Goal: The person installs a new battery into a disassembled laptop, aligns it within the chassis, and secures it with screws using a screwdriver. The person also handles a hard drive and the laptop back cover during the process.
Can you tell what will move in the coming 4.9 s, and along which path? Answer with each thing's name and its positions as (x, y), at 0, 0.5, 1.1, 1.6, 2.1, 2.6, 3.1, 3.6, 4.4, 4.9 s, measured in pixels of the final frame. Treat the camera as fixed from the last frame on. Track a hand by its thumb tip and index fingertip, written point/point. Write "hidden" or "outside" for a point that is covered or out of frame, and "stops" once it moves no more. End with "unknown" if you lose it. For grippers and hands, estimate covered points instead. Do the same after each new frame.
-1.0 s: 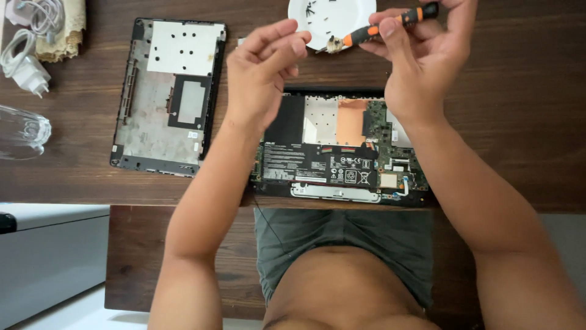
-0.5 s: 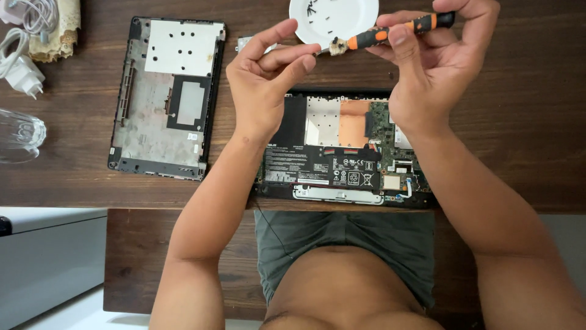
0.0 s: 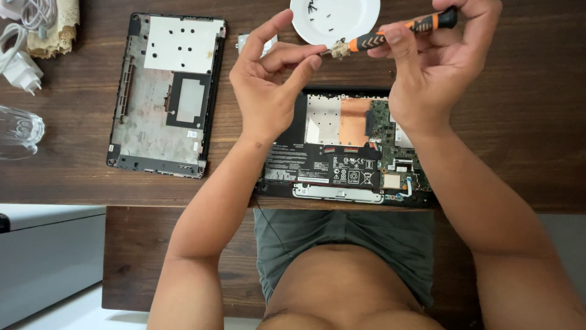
orange and black screwdriver: (390, 35) (378, 37) (373, 40) (324, 59) (317, 64) (304, 67) (294, 73) stops
left hand: (316, 57)/(290, 16) (316, 60)/(271, 9) (286, 123)/(285, 117) (305, 136)/(289, 114) stops
right hand: (396, 20)/(439, 10) (380, 19)/outside (369, 25)/outside (319, 57)/(328, 24) (312, 66)/(314, 34) (288, 84)/(285, 44) (280, 65)/(276, 38) (284, 51)/(273, 33) (289, 50)/(267, 34) (289, 61)/(278, 42)

